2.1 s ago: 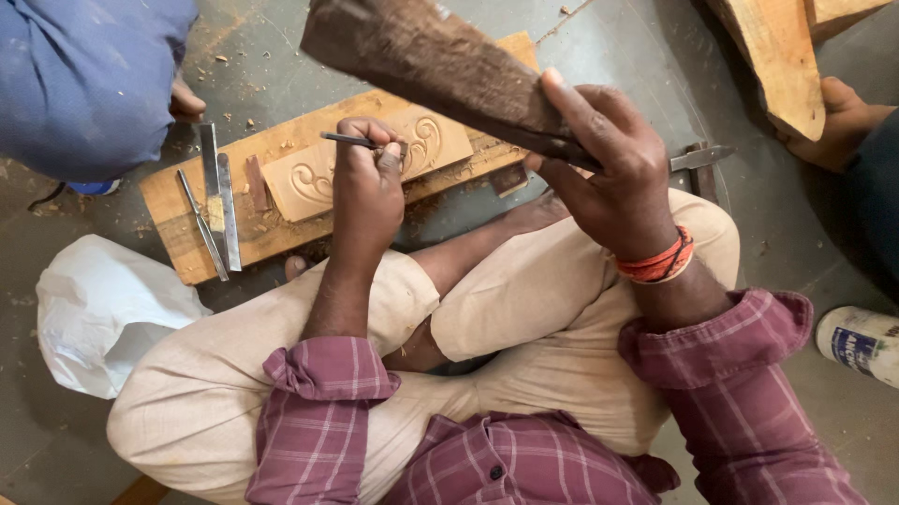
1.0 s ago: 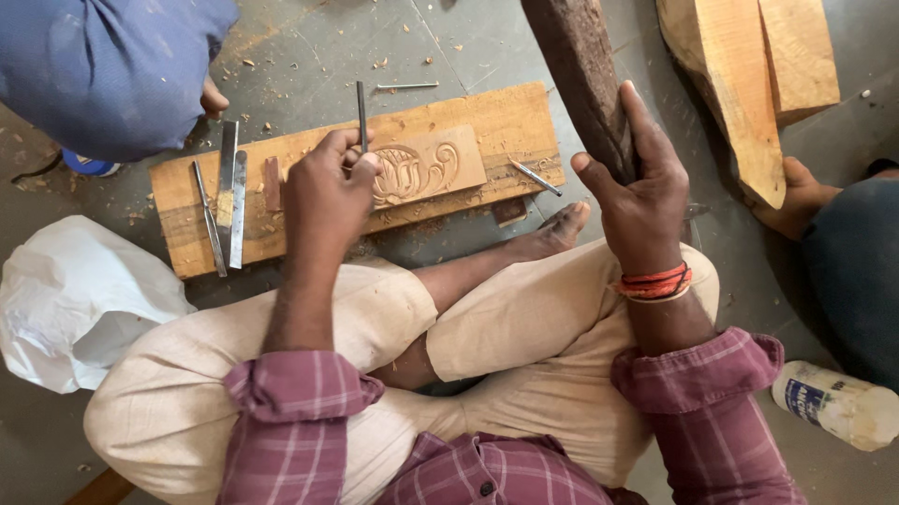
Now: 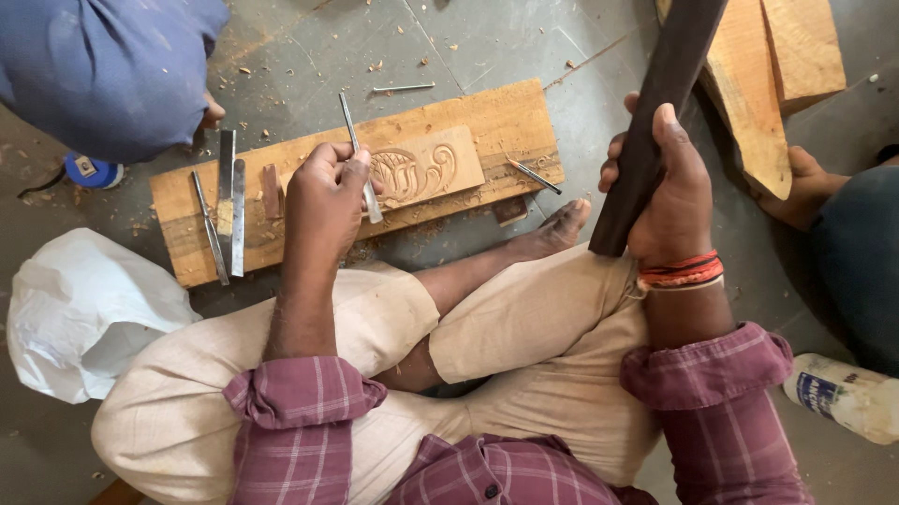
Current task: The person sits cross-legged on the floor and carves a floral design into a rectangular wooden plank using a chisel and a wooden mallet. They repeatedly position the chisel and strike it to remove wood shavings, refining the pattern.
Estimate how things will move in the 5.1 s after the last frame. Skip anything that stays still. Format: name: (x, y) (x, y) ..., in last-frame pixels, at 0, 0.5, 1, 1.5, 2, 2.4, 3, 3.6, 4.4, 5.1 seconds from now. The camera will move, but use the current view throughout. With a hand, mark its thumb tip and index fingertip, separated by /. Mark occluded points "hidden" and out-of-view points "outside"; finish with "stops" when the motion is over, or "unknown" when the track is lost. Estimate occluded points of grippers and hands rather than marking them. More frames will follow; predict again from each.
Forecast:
dark wooden mallet stick: (656, 119) (628, 129) (626, 130) (630, 132) (605, 134) (502, 110) (566, 122) (383, 159) (327, 226) (339, 218)
steel chisel with flared tip: (358, 157) (375, 160) (376, 164) (373, 159) (385, 221) (360, 215) (358, 199) (366, 220) hidden hidden
left hand: (366, 153)/(368, 157) (380, 177)/(378, 163) (382, 176)/(380, 169) (385, 178)/(377, 172) (399, 208)/(401, 201) (370, 201)/(366, 198) (378, 192)/(368, 183) (384, 204)/(385, 199) (395, 209)/(373, 189) (396, 209)/(390, 187)
right hand: (671, 115)/(632, 108) (620, 135)/(598, 137) (616, 137)/(596, 138) (619, 138)/(601, 138) (621, 118)/(593, 128) (513, 187)/(549, 111) (551, 151)/(571, 95) (457, 234)/(468, 135) (347, 227)/(284, 217) (352, 214)/(295, 203)

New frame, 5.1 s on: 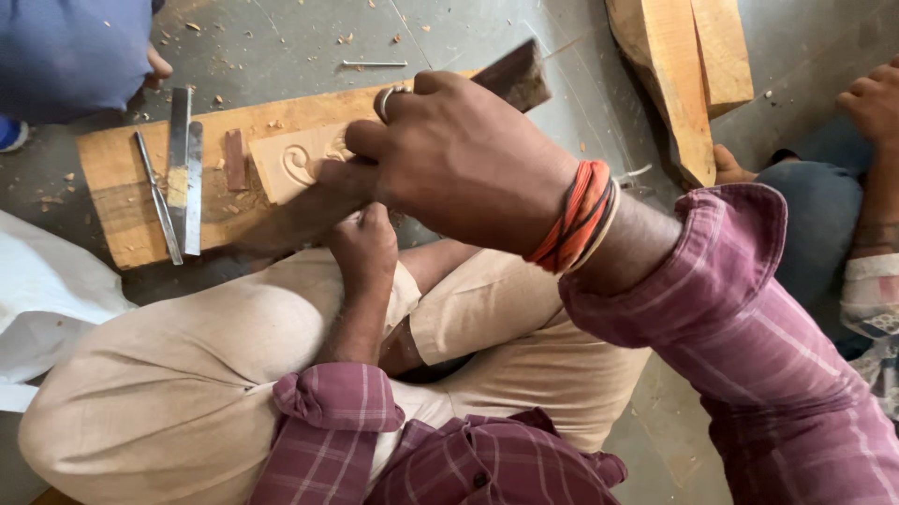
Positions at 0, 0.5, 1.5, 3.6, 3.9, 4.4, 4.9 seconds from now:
dark wooden mallet stick: (358, 180) (347, 182) (389, 182) (565, 97) (606, 116) (629, 92) (615, 87)
steel chisel with flared tip: hidden hidden hidden hidden hidden (354, 126) (354, 99)
left hand: (373, 193)/(365, 170) (376, 190)/(382, 195) (397, 194)/(369, 181) (394, 124)/(383, 112) (380, 140)/(364, 125) (392, 154)/(379, 115) (348, 133)/(342, 116)
right hand: (373, 177)/(311, 160) (362, 189)/(297, 169) (387, 208)/(349, 183) (598, 60)/(550, 81) (620, 77)/(602, 97) (620, 70)/(613, 83) (614, 69)/(593, 78)

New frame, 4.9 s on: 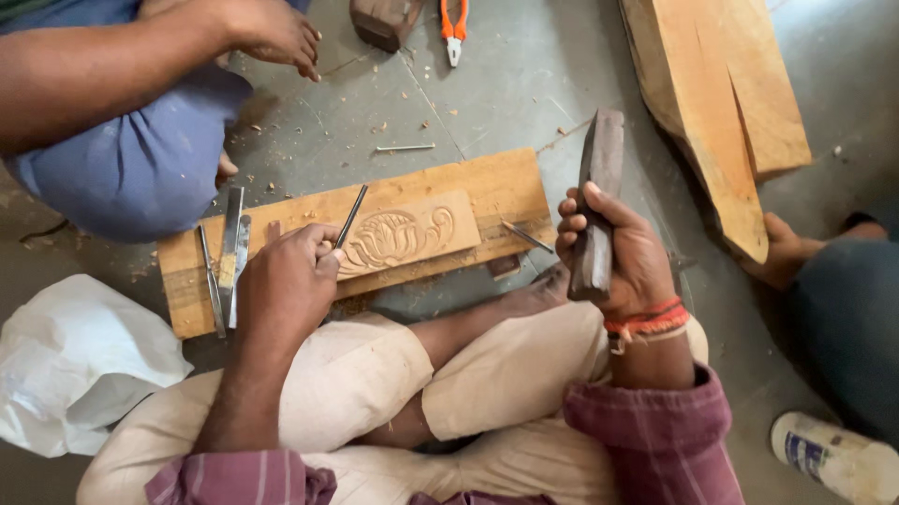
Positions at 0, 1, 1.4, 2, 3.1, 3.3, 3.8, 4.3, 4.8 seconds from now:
dark wooden mallet stick: (598, 203) (585, 209) (578, 209) (583, 192) (486, 370) (486, 335) (496, 314) (499, 319) (512, 301)
steel chisel with flared tip: (348, 224) (384, 310) (403, 302) (380, 261) (458, 283) (460, 283) (462, 277) stops
left hand: (340, 257)/(338, 239) (351, 324)/(369, 312) (384, 326)/(390, 308) (416, 265)/(418, 272) (461, 277)/(458, 282) (462, 279)/(459, 280) (463, 276)/(463, 274) stops
right hand: (595, 187)/(576, 194) (585, 191)/(567, 203) (579, 189)/(562, 203) (599, 180)/(568, 196) (492, 313)/(500, 310) (515, 305)/(515, 300) (527, 303)/(526, 289) (530, 296)/(526, 284) (544, 282)/(532, 273)

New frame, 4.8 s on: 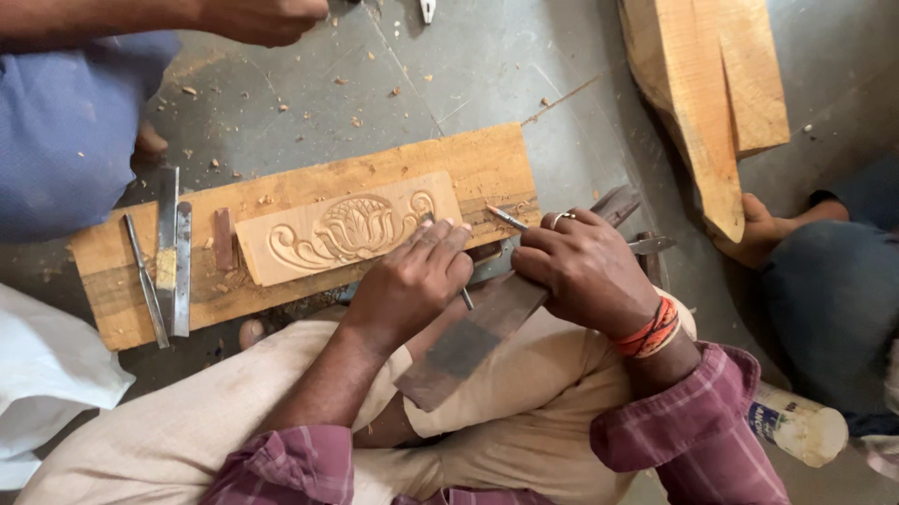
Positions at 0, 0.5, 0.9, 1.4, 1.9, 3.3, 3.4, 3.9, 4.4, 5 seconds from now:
dark wooden mallet stick: (506, 302) (519, 283) (537, 297) (537, 346) (540, 299) (624, 173) (627, 167) (641, 175) (644, 183) (744, 155)
steel chisel with flared tip: (449, 262) (450, 252) (461, 263) (453, 261) (469, 253) (237, 259) stops
thin dark steel gouge: (146, 281) (146, 281) (146, 281) (146, 281) (146, 281) (146, 281) (123, 267) hidden hidden (169, 297)
left hand: (455, 264)/(451, 260) (458, 258)/(454, 249) (466, 255)/(462, 257) (459, 255)/(456, 254) (489, 270)/(469, 244) (201, 237)/(195, 224) (145, 233)/(137, 235) (185, 244)/(160, 233) (168, 240)/(176, 232) (228, 242)/(220, 228)
right hand: (542, 280)/(531, 273) (544, 263)/(534, 257) (539, 266)/(545, 254) (529, 286)/(530, 275) (553, 268)/(539, 254) (612, 191)/(643, 173) (612, 194)/(647, 171) (611, 206)/(654, 169) (615, 206)/(661, 166) (672, 187)/(717, 165)

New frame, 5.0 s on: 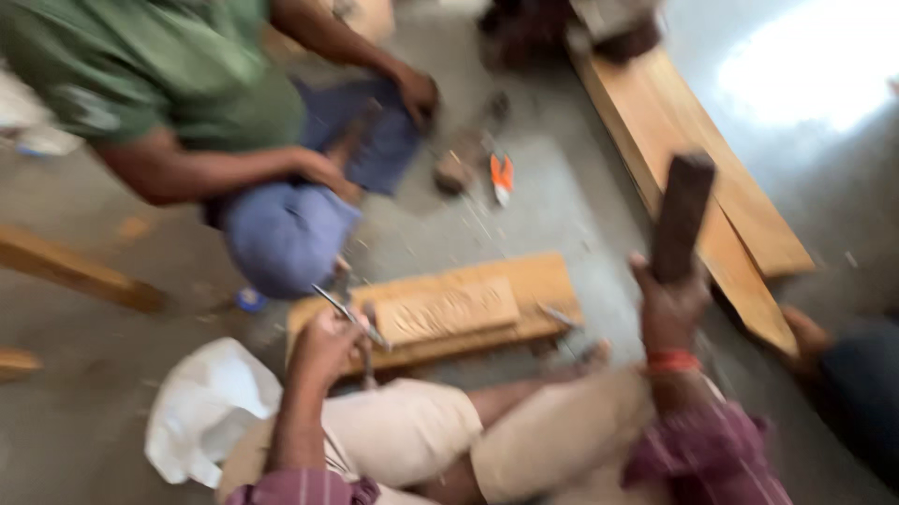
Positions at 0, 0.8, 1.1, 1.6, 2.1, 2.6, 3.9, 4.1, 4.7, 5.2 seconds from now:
dark wooden mallet stick: (677, 238) (560, 217) (526, 234) (489, 268) (488, 243) (470, 243) (515, 225) (504, 208) (520, 228) (524, 223)
thin dark steel gouge: (348, 316) (448, 264) (447, 261) hidden hidden hidden (468, 260) (464, 250) stops
left hand: (365, 324)/(361, 318) (450, 290)/(452, 285) (448, 291)/(451, 285) (468, 295)/(462, 296) (468, 301)/(458, 288) (466, 298)/(461, 293) (476, 277)/(470, 272) stops
right hand: (636, 262)/(668, 250) (555, 264)/(578, 212) (541, 278)/(555, 218) (521, 282)/(505, 236) (478, 257)/(434, 240) (464, 260)/(425, 233) (516, 247)/(489, 195) (519, 243)/(497, 187) (536, 252)/(510, 202) (541, 246)/(531, 195)

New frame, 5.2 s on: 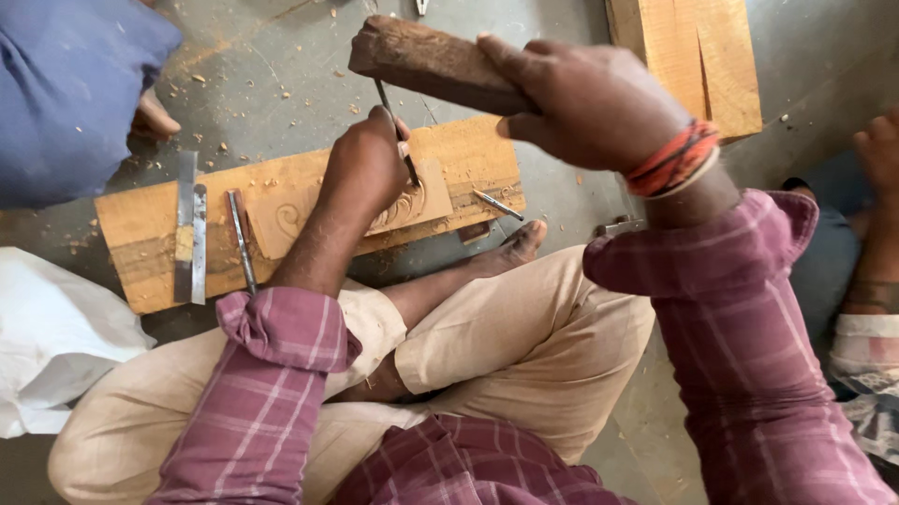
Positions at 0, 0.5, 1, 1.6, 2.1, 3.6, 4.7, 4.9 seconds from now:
dark wooden mallet stick: (485, 81) (527, 63) (516, 96) (523, 117) (531, 115) (553, 150) (559, 207) (567, 205)
thin dark steel gouge: (398, 132) (413, 129) (420, 129) (428, 135) (431, 140) (454, 150) (468, 169) (488, 180)
left hand: (401, 153)/(398, 137) (409, 158)/(408, 140) (410, 155)/(414, 136) (419, 161)/(421, 143) (418, 161)/(427, 151) (477, 121)/(478, 131) (502, 151)/(497, 169) (466, 138)/(472, 146)
right hand: (507, 122)/(499, 28) (510, 121)/(520, 31) (531, 148)/(538, 55) (531, 166)/(544, 76) (527, 178)/(556, 98) (538, 198)/(574, 136) (536, 228)/(573, 180) (549, 225)/(575, 172)

